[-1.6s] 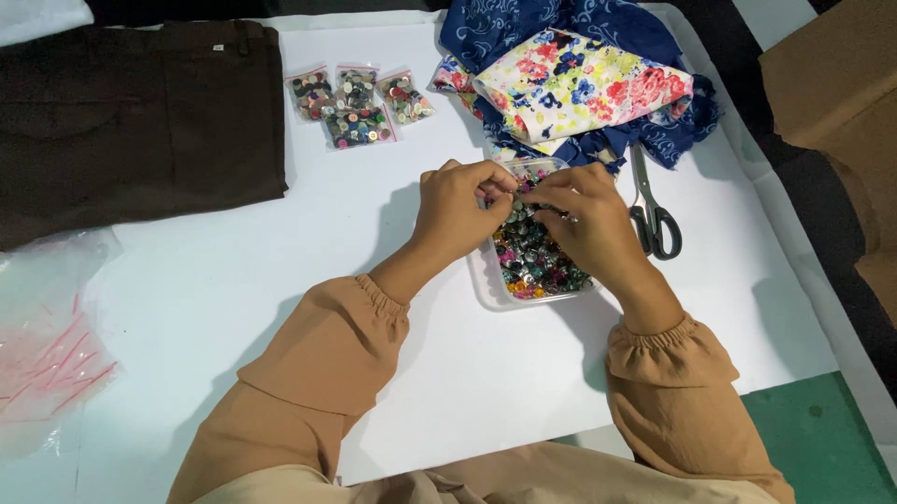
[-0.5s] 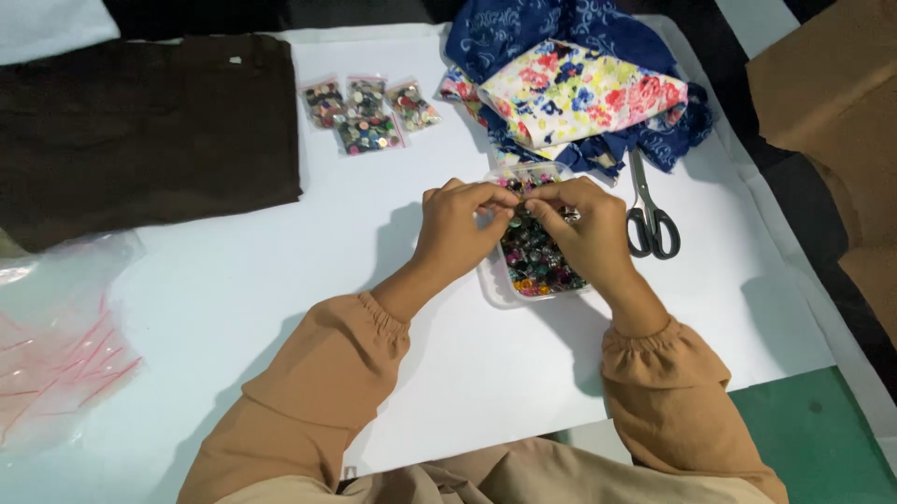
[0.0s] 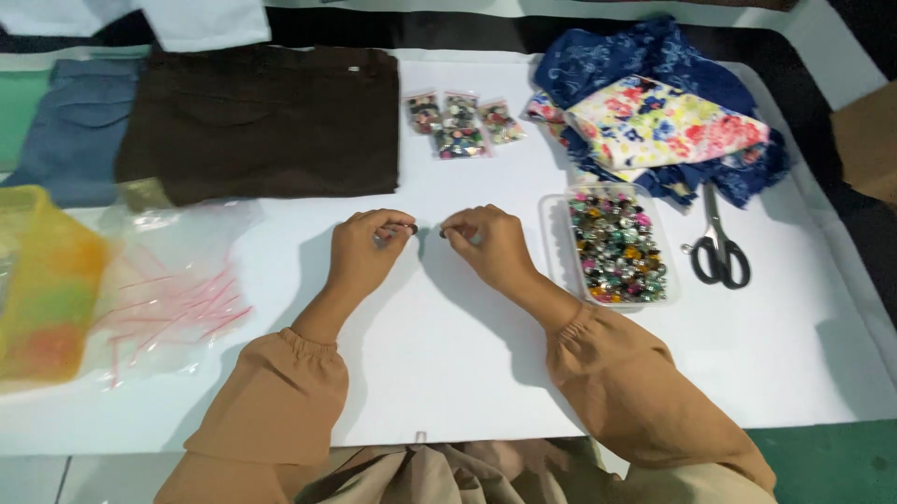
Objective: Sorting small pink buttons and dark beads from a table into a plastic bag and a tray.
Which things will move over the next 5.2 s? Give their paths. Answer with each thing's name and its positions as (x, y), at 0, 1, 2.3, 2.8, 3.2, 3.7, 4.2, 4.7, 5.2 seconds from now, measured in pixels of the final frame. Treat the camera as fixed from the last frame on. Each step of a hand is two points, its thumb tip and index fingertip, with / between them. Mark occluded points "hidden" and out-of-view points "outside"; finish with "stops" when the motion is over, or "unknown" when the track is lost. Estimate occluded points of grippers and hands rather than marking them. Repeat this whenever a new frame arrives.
dark round button: (443, 234) hidden (415, 229) stops
dark round button: hidden hidden hidden hidden hidden (456, 243) (413, 231) (419, 234) (420, 237)
left hand: (404, 234)/(411, 226) (421, 229)/(433, 211) (599, 234)/(596, 229) (601, 227)/(598, 226) (581, 227)/(581, 222) (395, 236)/(391, 232) (393, 239)/(396, 232) (394, 235)/(395, 220) (511, 244)/(521, 232)
right hand: (452, 233)/(446, 225) (472, 200)/(464, 189) (621, 216)/(617, 201) (624, 211)/(619, 203) (626, 190)/(625, 191) (462, 242)/(461, 238) (421, 236)/(419, 228) (425, 239)/(417, 215) (565, 207)/(558, 192)

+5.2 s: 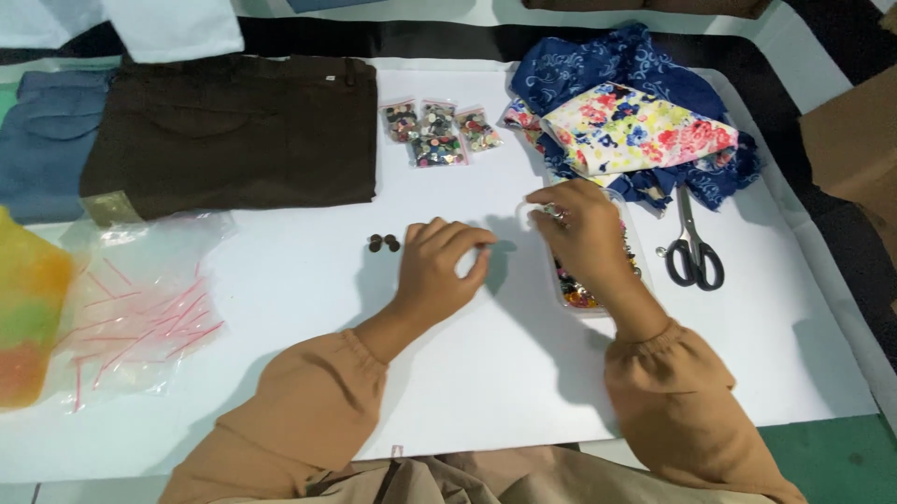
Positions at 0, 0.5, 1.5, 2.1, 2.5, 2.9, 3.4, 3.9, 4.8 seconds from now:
left hand: (484, 251)/(494, 239) (549, 219)/(554, 211) (566, 210)/(567, 207) (360, 243)/(363, 239) (369, 263)/(375, 253) (357, 237)/(339, 212) (521, 261)/(525, 248) (554, 247)/(552, 245) (562, 250)/(559, 245)
right hand: (538, 213)/(530, 198) (571, 222)/(565, 213) (581, 213)/(578, 209) (415, 240)/(409, 237) (402, 254)/(397, 248) (404, 260)/(399, 250) (563, 230)/(555, 222) (573, 249)/(578, 242) (574, 254)/(574, 249)

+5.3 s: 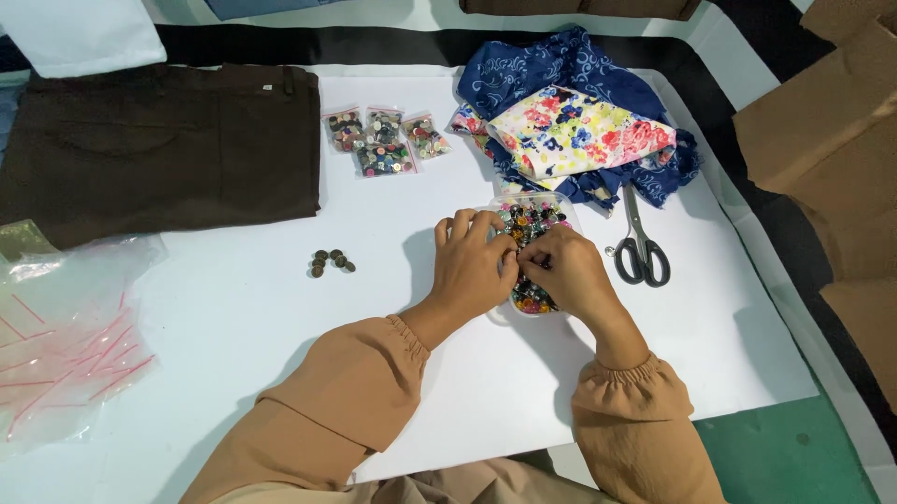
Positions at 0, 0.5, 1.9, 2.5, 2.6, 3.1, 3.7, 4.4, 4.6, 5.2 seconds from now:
dark round button: hidden hidden (355, 273) (321, 280) stops
dark round button: hidden hidden (410, 290) (341, 281) (338, 281) (332, 276) stops
small clear zip bag: hidden hidden hidden hidden hidden hidden hidden hidden (53, 335) (141, 229)
left hand: (508, 256)/(508, 254) (514, 249)/(514, 241) (347, 279)/(346, 276) (310, 284)/(308, 284) (311, 285)/(307, 280) (96, 326)/(90, 316) (46, 358)/(4, 298) (30, 346)/(24, 305) (10, 332)/(7, 308) (115, 234)/(110, 226)
right hand: (521, 268)/(520, 257) (529, 239)/(532, 238) (415, 286)/(407, 287) (344, 285)/(336, 273) (340, 281)/(332, 269) (217, 324)/(192, 324) (89, 334)/(55, 309) (76, 325)/(71, 327) (78, 317)/(64, 314) (162, 229)/(160, 221)

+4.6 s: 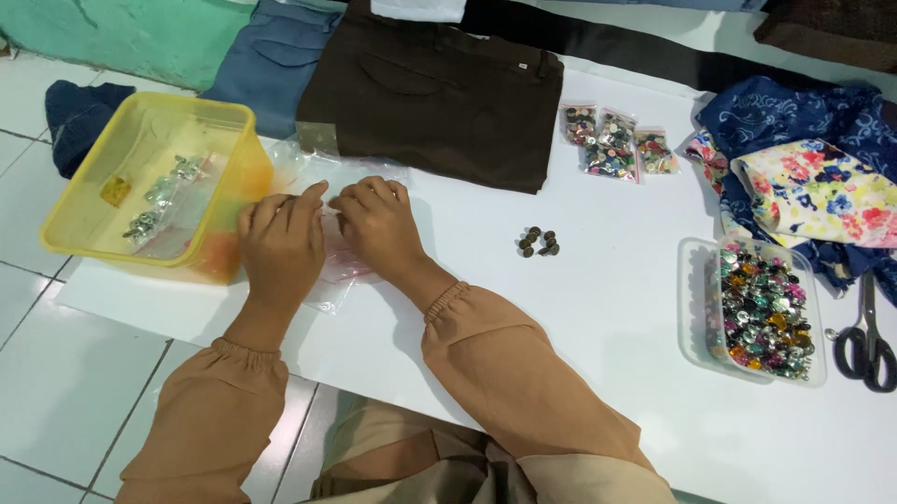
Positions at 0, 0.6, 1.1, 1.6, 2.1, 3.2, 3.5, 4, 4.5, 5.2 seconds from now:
small clear zip bag: (331, 218) (438, 158) (542, 184) (535, 199) (532, 214) (511, 189) (513, 193) (524, 205) (531, 214) (523, 213)
left hand: (315, 205)/(321, 186) (424, 156)/(420, 148) (540, 182)/(536, 178) (523, 196)/(530, 199) (540, 225)/(548, 198) (537, 206)/(515, 164) (538, 210)/(517, 168) (548, 226)/(531, 180) (553, 230)/(542, 185) (543, 232)/(535, 181)
right hand: (343, 211)/(336, 205) (449, 163)/(449, 156) (566, 175)/(573, 156) (540, 197)/(542, 191) (544, 213)/(546, 203) (551, 256)/(552, 235) (550, 257)/(546, 241) (572, 227)/(566, 212) (569, 210)/(572, 185) (562, 239)/(557, 230)

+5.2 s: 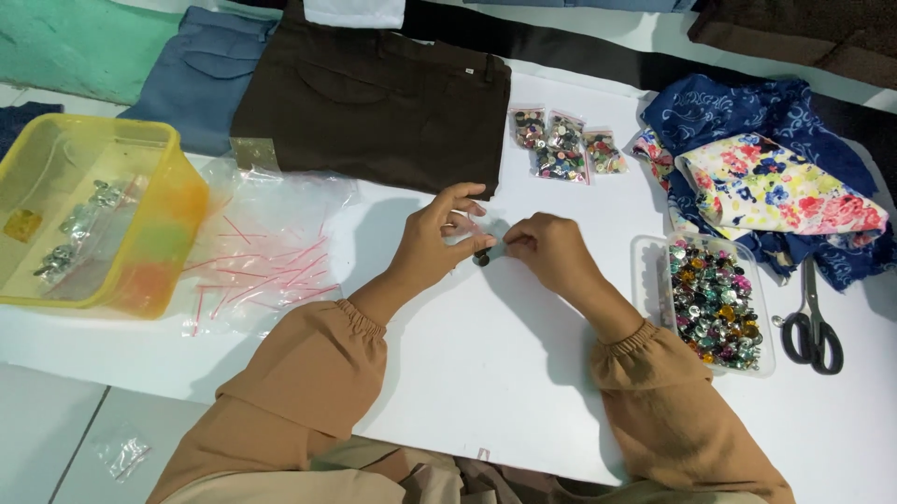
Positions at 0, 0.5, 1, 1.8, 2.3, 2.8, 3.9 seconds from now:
left hand: (491, 242)/(479, 191) (502, 247)/(490, 189) (486, 234)/(471, 180) (501, 245)/(491, 187) (487, 230)/(474, 179) (475, 234)/(470, 190) (504, 253)/(491, 207)
right hand: (514, 246)/(508, 238) (505, 214)/(506, 199) (480, 260)/(482, 240) (491, 217)/(499, 200) (508, 210)/(509, 195) (494, 242)/(486, 236) (496, 235)/(499, 214)

